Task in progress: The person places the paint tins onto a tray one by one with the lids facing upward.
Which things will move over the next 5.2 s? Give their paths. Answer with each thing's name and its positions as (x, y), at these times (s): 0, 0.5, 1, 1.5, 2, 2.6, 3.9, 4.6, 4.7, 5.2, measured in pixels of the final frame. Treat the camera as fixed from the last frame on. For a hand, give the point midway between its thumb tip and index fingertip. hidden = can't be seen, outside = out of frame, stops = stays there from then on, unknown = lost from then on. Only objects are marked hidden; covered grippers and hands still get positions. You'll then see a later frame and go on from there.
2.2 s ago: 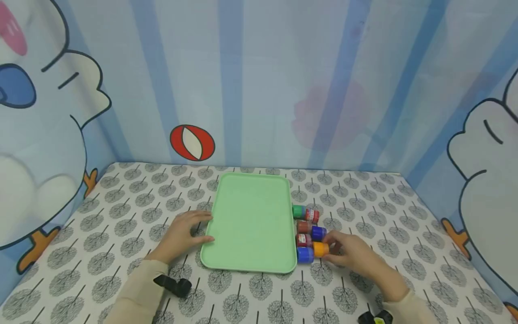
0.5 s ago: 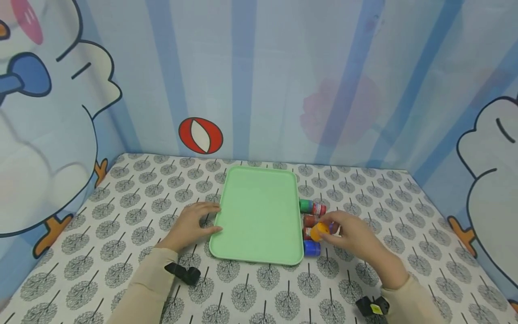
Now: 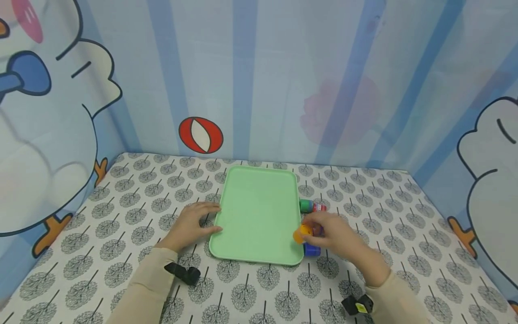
orange paint tin: (303, 234) (288, 239) (277, 244) (271, 249) stops
right hand: (298, 227) (285, 231) (274, 236) (267, 240) (265, 242) (274, 233) (307, 234) (311, 239) (311, 240) (310, 244)

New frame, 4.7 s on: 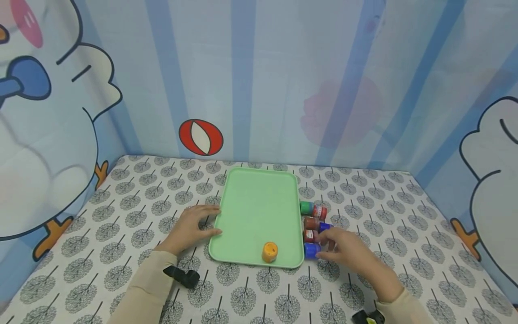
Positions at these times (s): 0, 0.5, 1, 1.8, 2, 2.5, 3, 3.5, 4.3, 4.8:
blue paint tin: (312, 251) (313, 252) (313, 252) (315, 247) (311, 245) (299, 241) (288, 238) (278, 236) (271, 236) (271, 236)
right hand: (311, 242) (311, 246) (311, 245) (309, 238) (305, 238) (294, 233) (285, 229) (275, 228) (268, 229) (267, 228)

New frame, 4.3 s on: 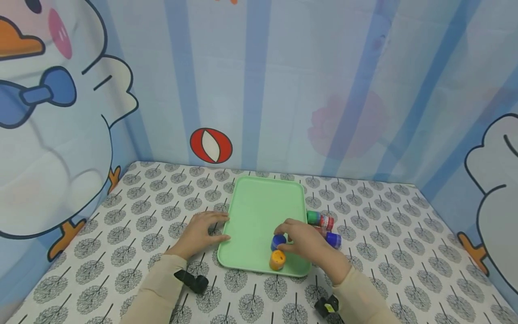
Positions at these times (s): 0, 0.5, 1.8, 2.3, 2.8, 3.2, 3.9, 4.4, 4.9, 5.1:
right hand: (275, 236) (275, 235) (290, 233) (298, 234) (304, 235) (313, 235) stops

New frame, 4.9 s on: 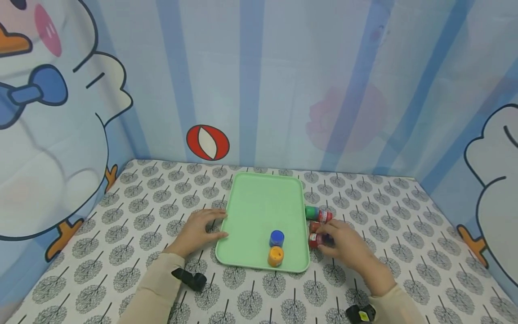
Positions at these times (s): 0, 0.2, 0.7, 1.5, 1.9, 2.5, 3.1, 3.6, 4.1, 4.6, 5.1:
dark red paint tin: (316, 240) (316, 239) (318, 235) (310, 230) (303, 228) (291, 225) (281, 225) stops
right hand: (313, 234) (313, 232) (314, 229) (304, 224) (298, 221) (286, 219) (276, 220) (275, 220) (276, 221) (280, 222) (289, 222)

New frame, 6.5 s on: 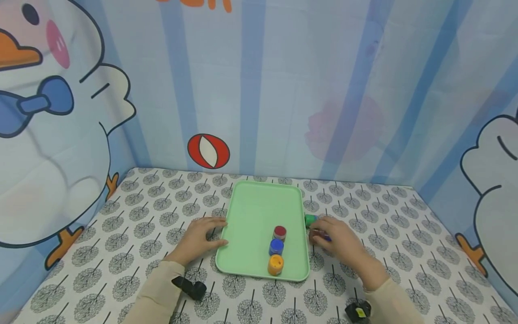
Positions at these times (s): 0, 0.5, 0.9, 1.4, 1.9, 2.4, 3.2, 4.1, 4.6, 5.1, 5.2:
dark blue paint tin: (327, 239) (327, 239) (327, 239) (332, 241) (332, 241) (334, 241) (326, 239) (307, 257) (303, 265) stops
right hand: (306, 228) (317, 228) (325, 225) (327, 234) (328, 238) (329, 234) (318, 233) (302, 250) (298, 256) stops

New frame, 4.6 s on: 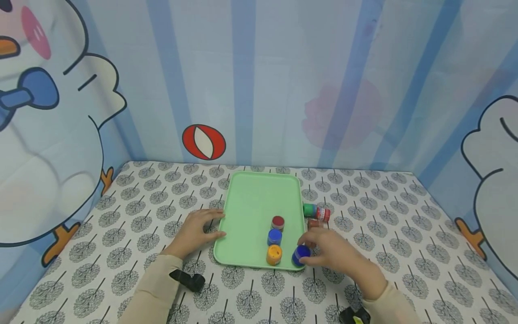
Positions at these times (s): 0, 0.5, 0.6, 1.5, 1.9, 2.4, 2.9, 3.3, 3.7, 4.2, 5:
right hand: (296, 247) (293, 248) (293, 248) (296, 239) (307, 224) (313, 219) (314, 220) (313, 223) (314, 224) (315, 222) (310, 221)

